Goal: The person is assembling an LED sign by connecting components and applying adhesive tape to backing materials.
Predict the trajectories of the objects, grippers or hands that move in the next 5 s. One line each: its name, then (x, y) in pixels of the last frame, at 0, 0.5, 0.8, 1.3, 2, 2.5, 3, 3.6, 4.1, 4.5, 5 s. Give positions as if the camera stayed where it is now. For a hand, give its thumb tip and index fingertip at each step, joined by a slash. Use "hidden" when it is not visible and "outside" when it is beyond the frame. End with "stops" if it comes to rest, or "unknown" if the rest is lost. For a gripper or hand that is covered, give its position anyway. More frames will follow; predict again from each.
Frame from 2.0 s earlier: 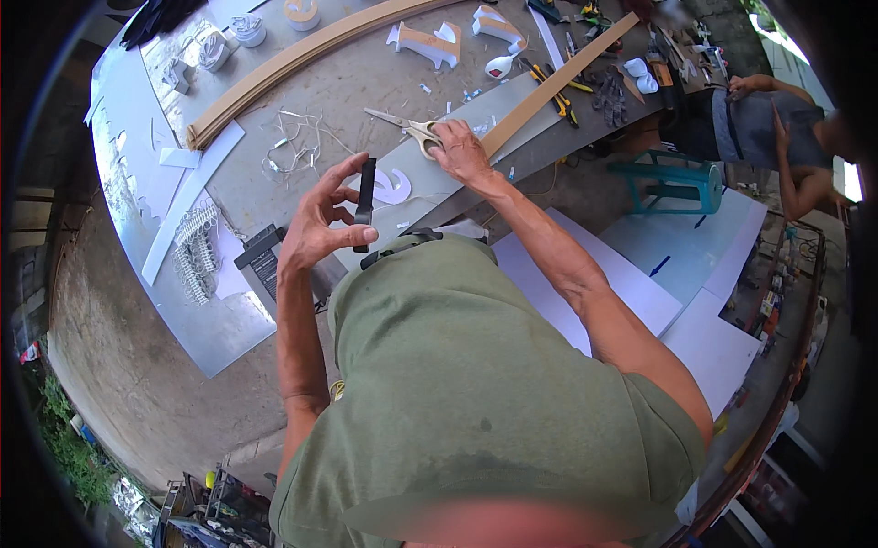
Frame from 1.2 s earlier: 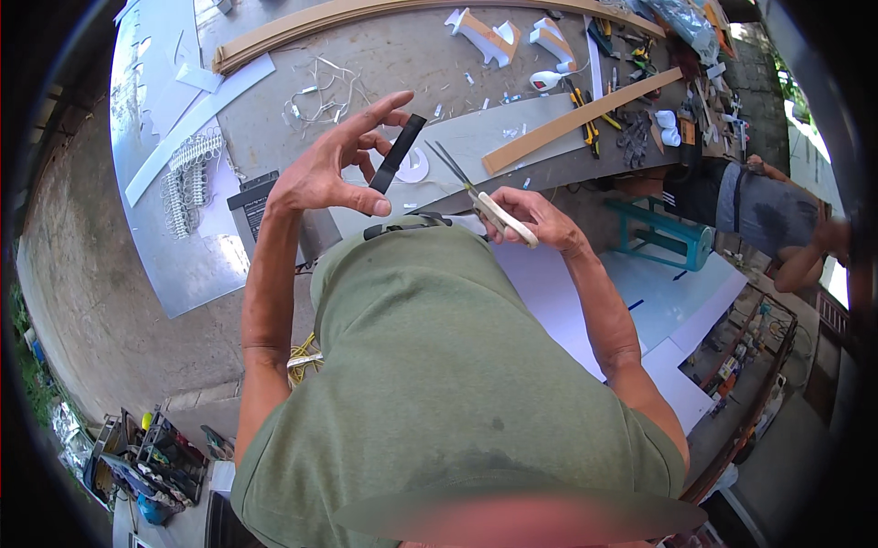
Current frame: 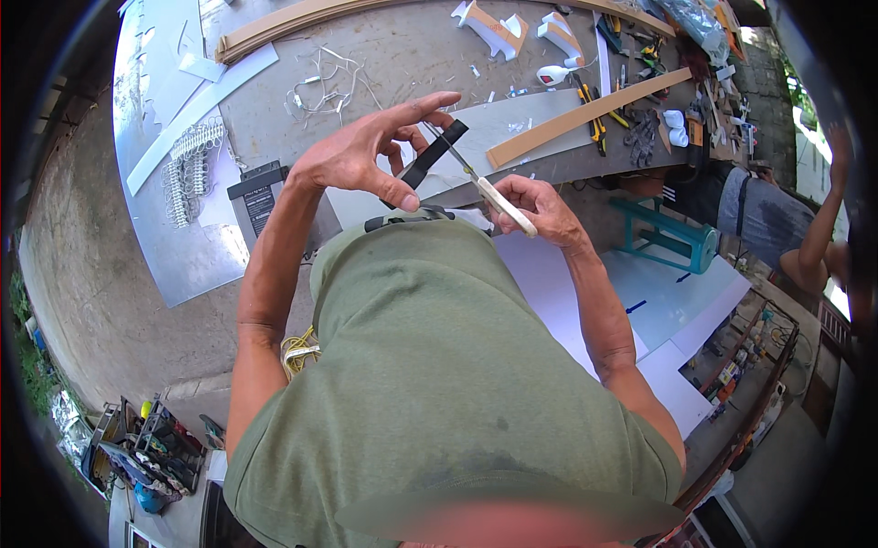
cream-handled scissors: (477, 181) (483, 189) (505, 170) (478, 83) (463, 87) stops
black electrical tape roll: (406, 182) (410, 183) (402, 159) hidden hidden hidden (440, 125) stops
small piece of black tape: hidden (458, 138) (434, 108) hidden hidden hidden (403, 147) (405, 188) (425, 148) (425, 148) (414, 171)
white wire with LED modules: (313, 96) (313, 96) (313, 96) (313, 96) (313, 96) (313, 96) (348, 151) (358, 151) (386, 165) (399, 162) (405, 174)
left hand: (415, 211)/(450, 97) (409, 216)/(449, 105) (415, 180)/(423, 88) (446, 136)/(448, 70) (406, 105)/(406, 92) (392, 111)/(384, 101) (326, 153)/(320, 143) (355, 178)/(357, 171) (392, 176)/(388, 167) (402, 170)/(400, 164) (405, 183)/(401, 176)
right hand: (495, 219)/(488, 202) (492, 233)/(483, 209) (497, 209)/(486, 187) (463, 113)/(479, 102) (420, 117)/(425, 102) (409, 124)/(410, 118) (408, 148)/(407, 147) (409, 185)/(408, 187) (435, 152)/(427, 148) (431, 150)/(428, 148) (422, 172)/(417, 171)

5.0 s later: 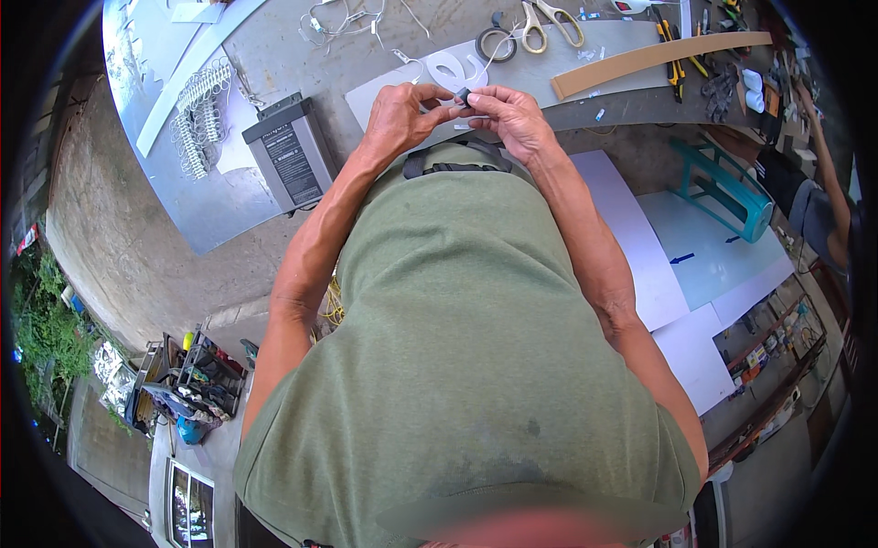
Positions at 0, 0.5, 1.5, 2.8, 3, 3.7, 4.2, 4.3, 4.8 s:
right hand: (473, 98)/(467, 95) (475, 100)/(468, 97) (476, 99)/(472, 98) (476, 109)/(472, 113) (474, 110)/(470, 111) (471, 109)/(467, 108) (470, 105)/(465, 105) (470, 105)/(465, 106) (466, 110)/(459, 110)

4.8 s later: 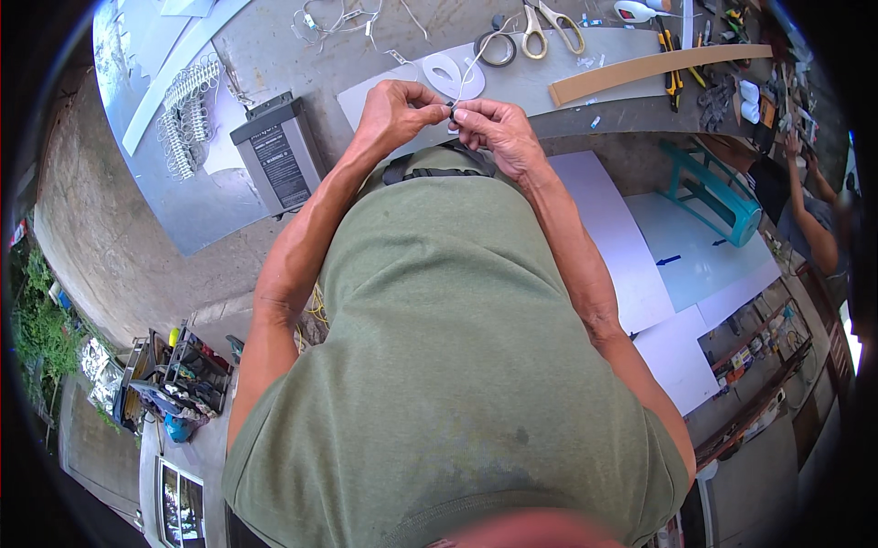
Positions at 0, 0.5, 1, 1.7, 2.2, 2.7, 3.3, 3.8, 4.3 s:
right hand: (460, 113)/(453, 113) (454, 112)/(444, 97) (450, 115)/(447, 105) (456, 111)/(452, 107) (457, 112)/(447, 105) (452, 92)/(451, 107) (453, 109)/(458, 116) (458, 123)/(460, 124) (459, 115)/(462, 108)

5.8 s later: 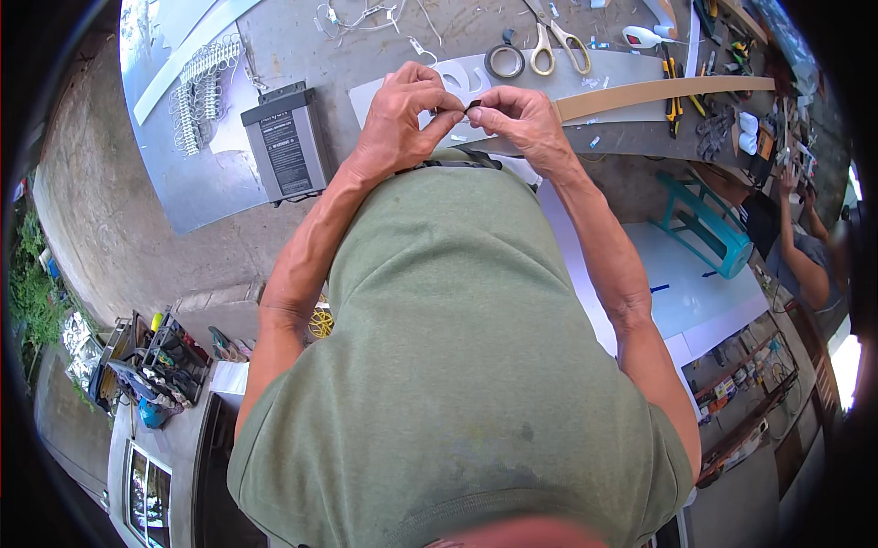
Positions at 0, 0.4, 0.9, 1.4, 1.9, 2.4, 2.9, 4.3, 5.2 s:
small piece of black tape: (473, 105) (471, 107) (470, 104) (464, 99) (472, 102) (469, 108) (463, 119) (473, 119) (467, 127)
white wire with LED modules: (461, 110) (457, 108) (456, 105) (455, 105) (459, 110) (458, 115) (452, 119) (454, 113) (449, 128)
right hand: (473, 115)/(470, 114) (473, 119)/(479, 111) (473, 117)/(486, 91) (469, 115)/(475, 103) (480, 115)/(476, 104) (478, 117)/(473, 107) (474, 122)/(476, 115) (485, 121)/(475, 107) (474, 128)/(465, 113)

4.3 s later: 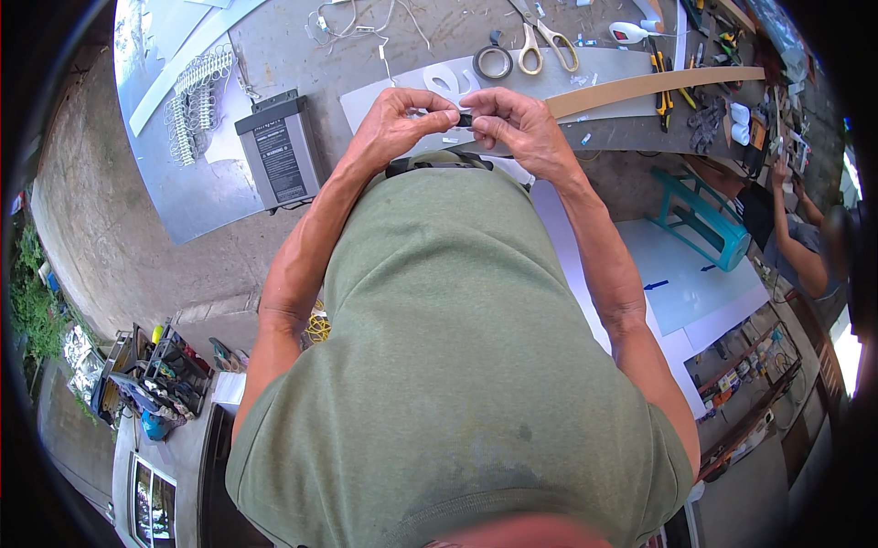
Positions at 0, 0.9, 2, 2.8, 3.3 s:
white wire with LED modules: (444, 115) (440, 131) (432, 138) (438, 125) (445, 131)
left hand: (457, 119)/(456, 117) (449, 121)/(453, 123) (444, 128)/(448, 131) (450, 134)/(451, 124) (458, 147)/(463, 129)
right hand: (475, 122)/(465, 108) (465, 129)/(455, 114) (471, 136)/(462, 124) (469, 133)/(467, 123) (471, 137)/(473, 136)

